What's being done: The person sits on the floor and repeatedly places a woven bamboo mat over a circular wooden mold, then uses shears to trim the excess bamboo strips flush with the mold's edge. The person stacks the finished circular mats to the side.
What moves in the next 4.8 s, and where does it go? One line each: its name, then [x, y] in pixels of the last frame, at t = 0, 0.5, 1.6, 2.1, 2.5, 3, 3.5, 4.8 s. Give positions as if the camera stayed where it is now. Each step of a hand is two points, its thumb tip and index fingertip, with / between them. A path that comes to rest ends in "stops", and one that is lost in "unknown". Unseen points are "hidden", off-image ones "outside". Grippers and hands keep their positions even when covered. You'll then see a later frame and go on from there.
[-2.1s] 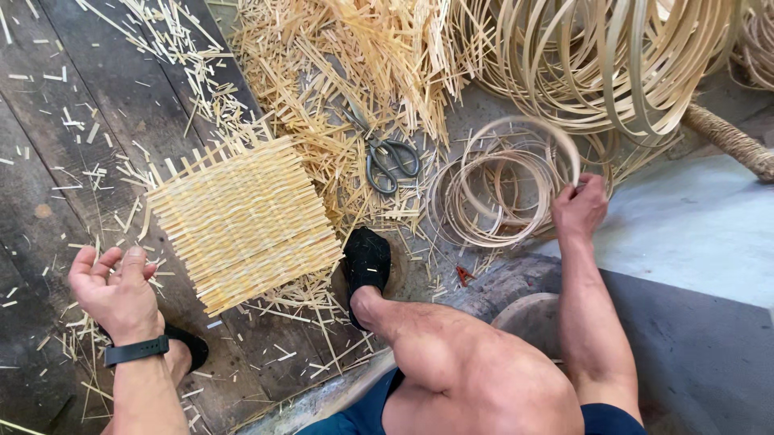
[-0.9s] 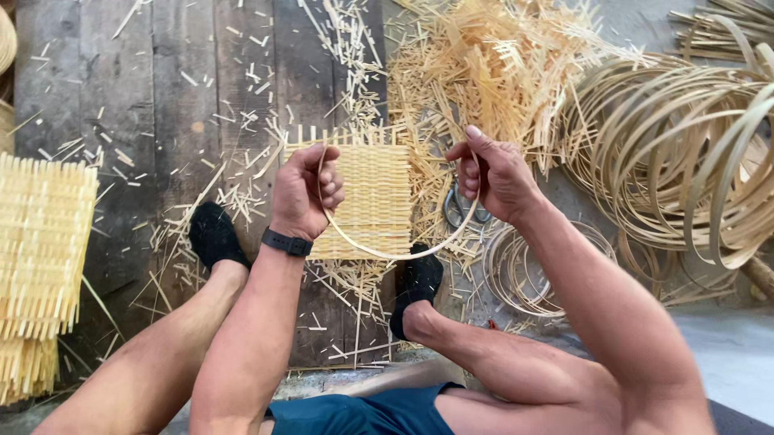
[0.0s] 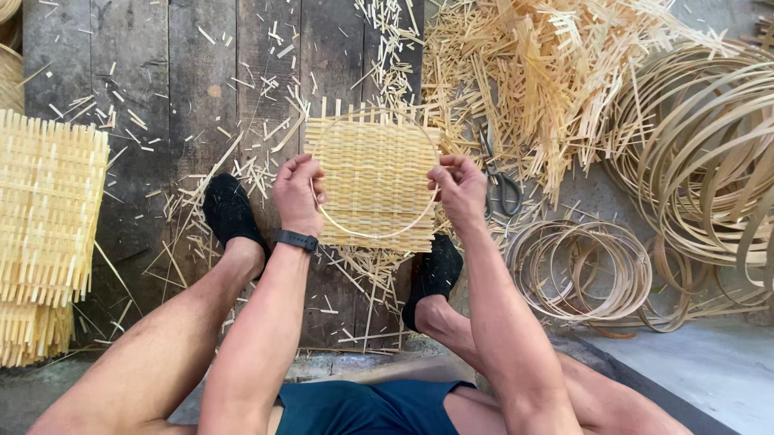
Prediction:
thin bamboo hoop: [375, 173] [370, 175] [372, 175] [363, 185] [365, 176] [369, 174] [370, 184] [391, 175]
woven bamboo mat: [371, 181] [371, 181] [371, 181] [361, 178] [363, 168] [370, 164] [369, 178] [399, 173]
left hand: [312, 163]/[311, 159] [320, 179]/[311, 167] [321, 178]/[313, 171] [351, 142]/[345, 126] [361, 128]/[359, 125] [364, 125]/[362, 121] [370, 122]/[363, 132] [376, 194]/[358, 178]
right hand: [438, 168]/[440, 162] [422, 180]/[426, 161] [426, 182]/[431, 168] [350, 229]/[363, 171] [332, 232]/[335, 186] [345, 200]/[345, 169] [387, 129]/[384, 137] [533, 216]/[535, 222]

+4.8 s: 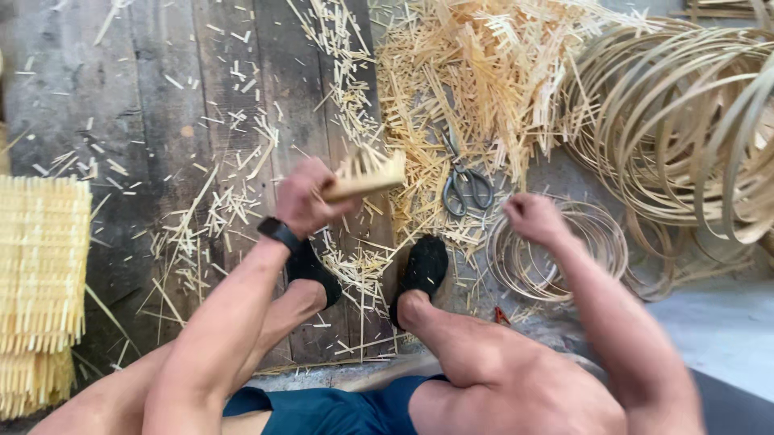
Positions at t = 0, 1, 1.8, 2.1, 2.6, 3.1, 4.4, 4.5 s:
thin bamboo hoop: [360, 185] [353, 209] [355, 215] [352, 218] [352, 212] stops
woven bamboo mat: [363, 181] [353, 208] [355, 215] [352, 218] [352, 212] stops
round wooden mold: [362, 173] [354, 208] [357, 216] [353, 219] [353, 213] stops
metal shears: [457, 167] [455, 221] [407, 194] [417, 197] [411, 194] [413, 194] [408, 193] [400, 192]
left hand: [349, 204]/[330, 191] [374, 231]/[343, 179] [357, 247]/[366, 188] [348, 248]/[371, 194] [371, 233]/[346, 182] [345, 237]/[370, 191] [373, 232]/[336, 183] [370, 235]/[342, 183]
right hand: [505, 207]/[509, 212] [444, 238]/[463, 235] [425, 205]/[438, 195] [429, 205]/[440, 194] [422, 209]/[439, 192] [424, 208]/[438, 193] [426, 201]/[436, 190] [422, 203]/[431, 190]

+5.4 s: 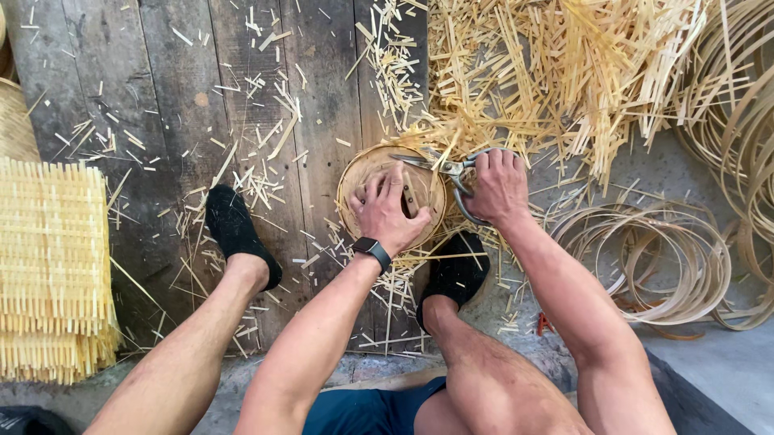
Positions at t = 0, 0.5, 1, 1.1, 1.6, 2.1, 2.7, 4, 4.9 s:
thin bamboo hoop: [392, 198] [391, 200] [393, 202] [392, 204] [388, 207] [386, 210] [384, 210] [396, 216] [384, 185]
woven bamboo mat: [392, 198] [391, 200] [393, 202] [392, 204] [388, 207] [386, 210] [384, 210] [396, 216] [384, 185]
round wooden mold: [392, 198] [391, 200] [393, 203] [392, 205] [388, 207] [386, 210] [383, 212] [394, 212] [390, 189]
metal shears: [450, 168] [457, 168] [455, 172] [456, 172] [452, 175] [449, 174] [535, 151] stops
left hand: [426, 209]/[394, 159] [417, 229]/[417, 173] [410, 238]/[426, 191] [407, 240]/[426, 196] [405, 240]/[423, 220] [407, 247]/[407, 243] [379, 158]/[372, 151] [347, 211]/[347, 207] [362, 228]/[353, 213]
right hand: [470, 182]/[490, 168] [475, 184]/[494, 168] [474, 186]/[490, 168] [476, 183]/[490, 170] [472, 191]/[491, 172] [470, 189]/[487, 171] [492, 189]/[508, 174] [445, 222]/[440, 222] [419, 233]/[454, 189]

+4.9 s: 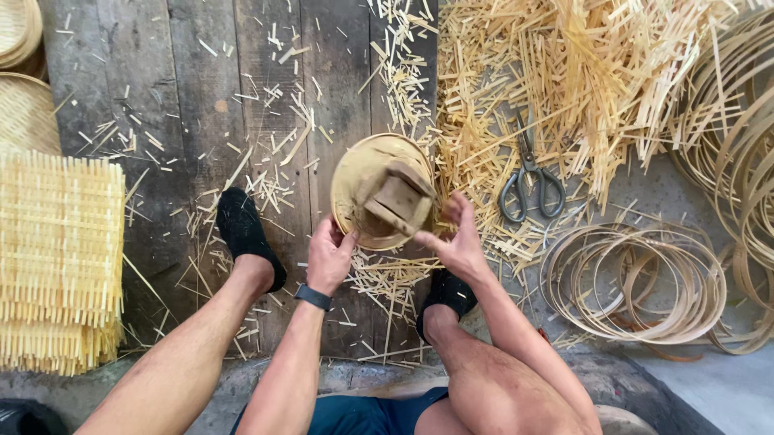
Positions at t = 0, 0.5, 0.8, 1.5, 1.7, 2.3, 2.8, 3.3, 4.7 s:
thin bamboo hoop: [383, 191] [427, 197] [423, 192] [366, 172] outside hidden hidden hidden hidden
woven bamboo mat: [383, 191] [427, 197] [423, 192] [366, 172] outside hidden hidden hidden hidden
round wooden mold: [389, 196] [437, 212] [434, 208] [493, 227] [480, 230] [382, 206] [382, 197] [385, 193] hidden
woven bamboo mat: [53, 238] [53, 238] [53, 238] [53, 238] [53, 238] [53, 238] [4, 242] outside [395, 189]
left hand: [360, 232]/[352, 217] [432, 223]/[422, 186] [422, 210]/[416, 180] [333, 196]/[343, 197] [365, 107]/[361, 98] [342, 179]/[338, 170] [136, 236]/[54, 213] outside [309, 184]/[282, 165]
right hand: [416, 239]/[451, 198] [405, 243]/[448, 190] [408, 243]/[450, 187] [494, 256]/[527, 212] [482, 261]/[513, 217] [425, 213]/[418, 208] [426, 213]/[419, 204] [453, 204]/[438, 199] [614, 279]/[634, 277]

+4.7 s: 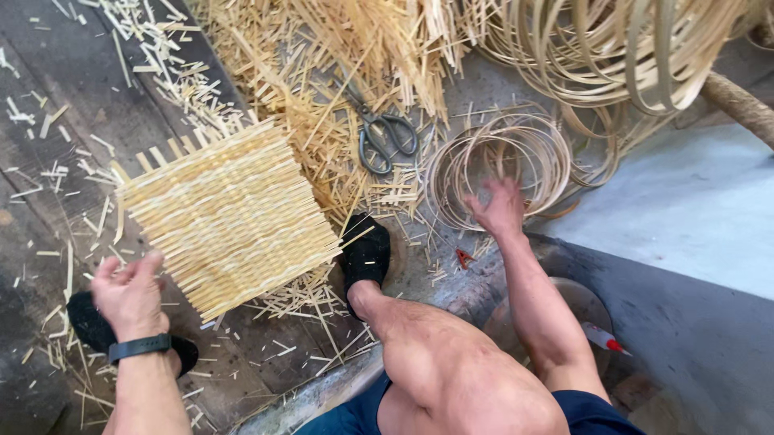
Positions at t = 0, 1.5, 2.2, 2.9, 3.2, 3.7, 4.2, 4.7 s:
woven bamboo mat: [230, 219] [230, 219] [230, 219] [230, 219] [230, 219] [230, 219] [226, 197] [226, 193]
thin bamboo hoop: hidden [230, 222] [254, 216] [259, 210] [262, 214] [251, 218] [241, 207] [239, 205]
left hand: [158, 260]/[118, 258] [130, 240]/[151, 262] [200, 241]/[189, 237] [211, 238]/[202, 237] [210, 238]/[204, 237] [202, 239]/[189, 235] [201, 161]/[204, 157] [205, 154]/[206, 145]
right hand: [472, 192]/[484, 182] [302, 148]/[312, 183] [303, 184]/[303, 170] [309, 180]/[311, 169] [307, 182]/[310, 171] [289, 202]/[290, 177] [250, 264]/[210, 232] [237, 259]/[202, 228]

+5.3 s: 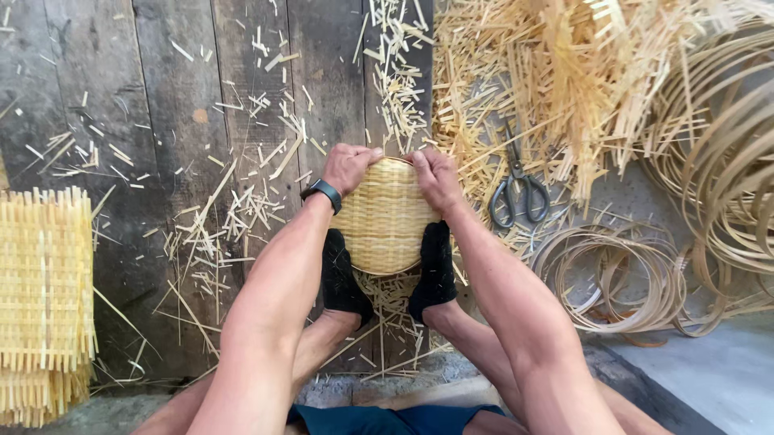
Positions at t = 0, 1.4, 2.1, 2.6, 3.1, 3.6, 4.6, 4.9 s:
metal shears: [516, 172] [499, 242] [453, 208] [450, 206] [443, 202] [443, 200] [468, 205] [435, 197]
woven bamboo mat: [385, 215] [387, 220] [393, 231] stops
thin bamboo hoop: [385, 215] [389, 222] [395, 234] stops
left hand: [380, 150]/[379, 154] [390, 241]/[402, 196] [427, 249]/[402, 205] [421, 266]/[425, 217] [414, 259]/[393, 201] [405, 266]/[409, 202] [406, 263]/[426, 218] [398, 267]/[427, 223]
right hand: [418, 152]/[412, 161] [488, 261]/[504, 263] [466, 222]/[485, 215] [472, 220]/[489, 207] [471, 219]/[484, 208] [472, 214]/[481, 202] [474, 226]/[499, 203] [462, 221]/[480, 204]

